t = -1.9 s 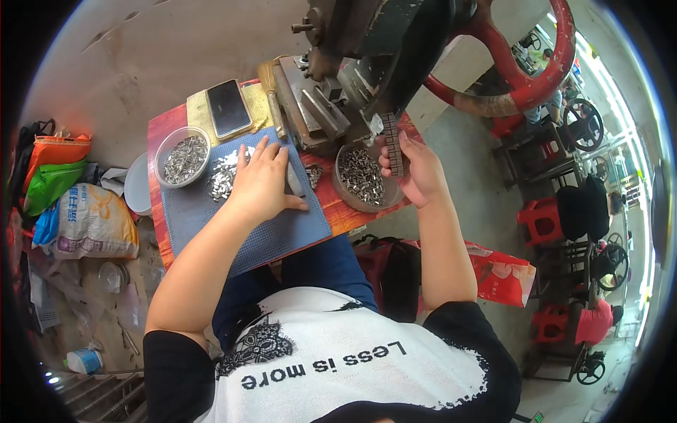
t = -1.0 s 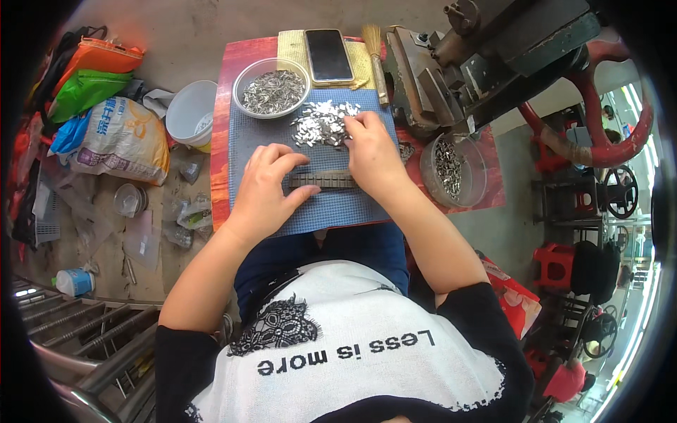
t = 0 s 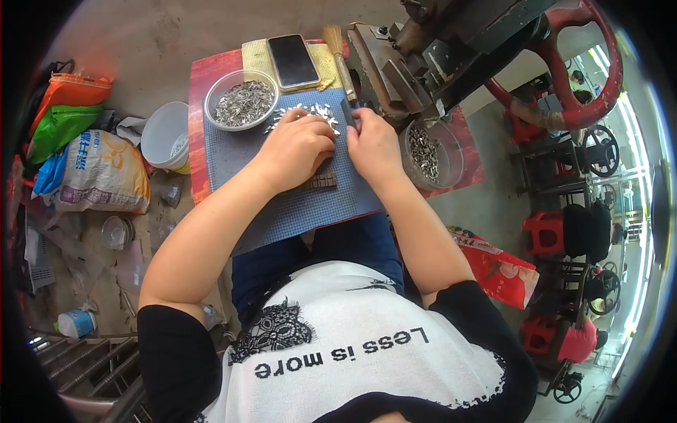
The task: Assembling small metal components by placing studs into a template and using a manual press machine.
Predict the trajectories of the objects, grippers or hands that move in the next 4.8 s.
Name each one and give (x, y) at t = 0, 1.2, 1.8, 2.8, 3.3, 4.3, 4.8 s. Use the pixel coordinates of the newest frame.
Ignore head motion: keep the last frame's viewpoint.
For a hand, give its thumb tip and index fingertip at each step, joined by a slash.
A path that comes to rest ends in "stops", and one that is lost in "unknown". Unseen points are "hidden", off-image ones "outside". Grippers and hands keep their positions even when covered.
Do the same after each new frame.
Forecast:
flat gray metal cover strip: (349, 115) hidden (344, 130) stops
left hand: (326, 154)/(331, 150) (300, 134)/(304, 127) (311, 153)/(313, 145) (271, 166)/(269, 160) (269, 168)/(267, 160) (279, 197)/(274, 182) (305, 153)/(305, 145)
right hand: (348, 130)/(354, 119) (336, 129)/(333, 123) (340, 149)/(339, 144) (336, 150)/(329, 148) (337, 155)/(336, 149) (339, 179)/(335, 169) (325, 151)/(326, 145)

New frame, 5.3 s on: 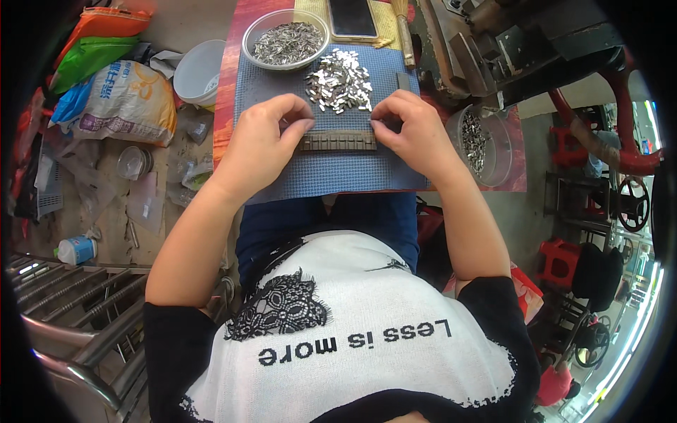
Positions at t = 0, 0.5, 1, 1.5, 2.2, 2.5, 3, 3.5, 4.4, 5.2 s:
left hand: (308, 124)/(306, 119) (306, 142)/(304, 134) (320, 109)/(316, 99) (318, 112)/(315, 105) (320, 144)/(317, 135) (309, 122)/(310, 112) (314, 124)/(312, 116) (328, 145)/(324, 136) (300, 127)/(298, 102) (299, 51)/(298, 42)
right hand: (377, 124)/(379, 116) (362, 144)/(364, 139) (342, 113)/(349, 111) (357, 144)/(358, 136) (351, 111)/(352, 103) (338, 108)/(340, 101) (345, 138)/(345, 129) (356, 133)/(365, 127) (369, 136)/(387, 130) (339, 71)/(352, 69)

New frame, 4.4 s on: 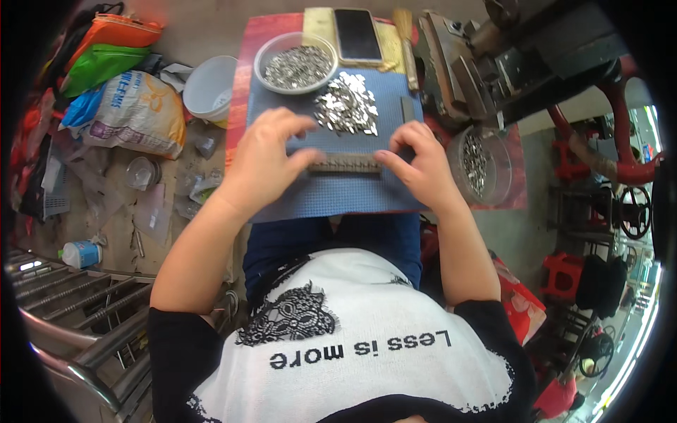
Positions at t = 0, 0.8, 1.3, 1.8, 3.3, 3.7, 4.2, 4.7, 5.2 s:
slotted metal template bar: (345, 165) (345, 165) (345, 165) (345, 165) (345, 165) (313, 164) (326, 162) (329, 163) (338, 162)
left hand: (310, 148)/(308, 124) (309, 72)/(308, 64) (305, 72)/(304, 62) (303, 68)/(308, 57) (303, 148)/(297, 136) (322, 173)/(305, 158) stops
right hand: (376, 158)/(393, 152) (348, 94)/(360, 93) (298, 63)/(312, 67) (296, 61)/(310, 60) (320, 147)/(328, 144) (319, 154)/(324, 145) (334, 156)/(340, 147) (341, 157)/(344, 146) (359, 158)/(363, 149)

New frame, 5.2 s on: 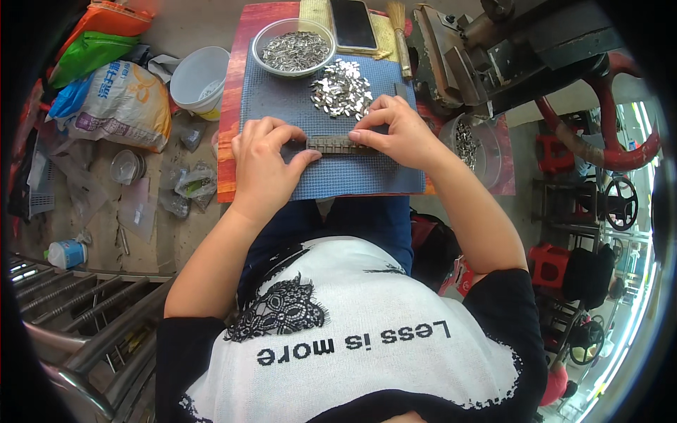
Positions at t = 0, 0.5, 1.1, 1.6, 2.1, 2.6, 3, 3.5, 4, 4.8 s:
slotted metal template bar: (334, 146) (341, 147) (337, 147) (340, 146) (343, 145) (332, 152) (342, 157) (477, 72) (467, 79) (465, 77)
flat gray metal cover strip: (402, 92) (402, 92) (402, 92) (401, 98) (401, 102) (331, 140) (343, 149) (484, 65) (475, 77) (470, 75)
left hand: (313, 155)/(301, 143) (313, 156)/(299, 143) (313, 156)/(301, 142) (314, 156)/(301, 143) (316, 152)/(304, 140) (310, 142)/(307, 137) (313, 153)/(304, 140) (428, 114)/(412, 40) (467, 111)/(449, 29) (337, 142)/(341, 133)
right hand: (354, 143)/(357, 134) (371, 145)/(375, 137) (352, 143)/(356, 136) (325, 42)/(330, 42) (399, 114)/(410, 113) (359, 152)/(355, 137) (357, 160)/(356, 141) (470, 84)/(480, 80) (479, 75)/(476, 80) (495, 77)/(489, 76)

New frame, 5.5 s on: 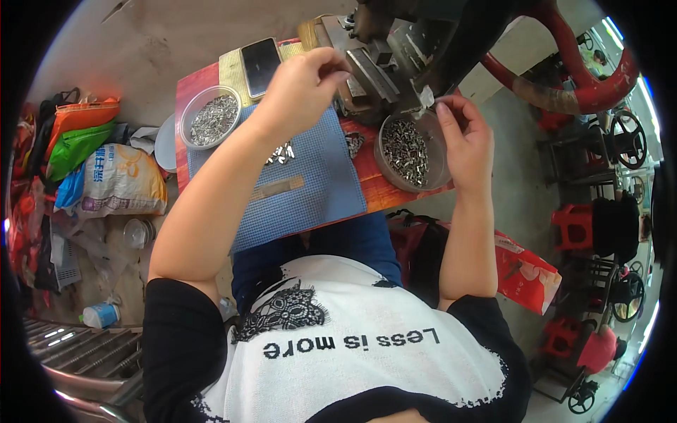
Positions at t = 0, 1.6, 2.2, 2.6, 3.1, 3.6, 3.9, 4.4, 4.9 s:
slotted metal template bar: (370, 76) (370, 76) (369, 77) (372, 75) (374, 77) (381, 78) (380, 75) (375, 74) (368, 56)
flat gray metal cover strip: (374, 72) (374, 72) (372, 72) (375, 71) (377, 73) (384, 74) (383, 72) (379, 71) (372, 54)
red press handwheel: (555, 37) (555, 37) (555, 37) (555, 37) (555, 37) (555, 37) (555, 37) (557, 21) (558, 24)
left hand: (340, 77)/(339, 72) (351, 141)/(348, 136) (383, 96)/(351, 59) (401, 113)/(341, 36) (403, 110)/(339, 32) (403, 113)/(338, 28) (402, 111)/(338, 27) (405, 111)/(338, 31) (392, 81)/(334, 12)
right hand: (438, 105)/(438, 102) (400, 103)/(405, 94) (385, 63)/(385, 59) (382, 69)/(383, 65) (387, 68)/(385, 64) (399, 65)/(399, 67) (397, 66)/(397, 68) (554, 82)/(567, 86) (605, 55)/(610, 61)

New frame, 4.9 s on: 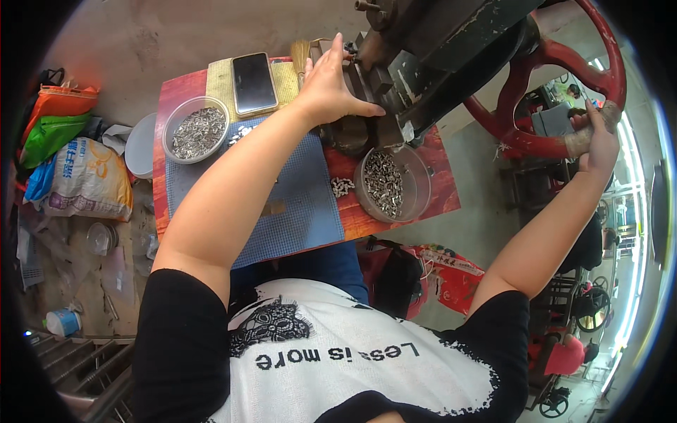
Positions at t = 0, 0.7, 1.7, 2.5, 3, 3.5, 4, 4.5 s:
slotted metal template bar: (360, 88) (368, 110) (414, 168) (244, 219) (234, 228) stops
flat gray metal cover strip: (363, 86) (370, 107) (393, 190) (286, 158) stops
red press handwheel: (543, 72) (546, 80) (538, 88) stops
left hand: (378, 114)/(332, 37) (386, 146)/(330, 58) (381, 204)/(395, 118) (232, 186)/(228, 175) (229, 204)/(226, 193) (233, 179)/(228, 177) (219, 189)/(217, 187) (231, 209)/(226, 204)
right hand: (584, 102)/(587, 106) (546, 123)/(549, 127) (404, 168)/(411, 164) (264, 222)/(263, 199) (252, 185)/(253, 178) (289, 214)/(290, 207) (279, 183)/(281, 179) (284, 213)/(284, 205)

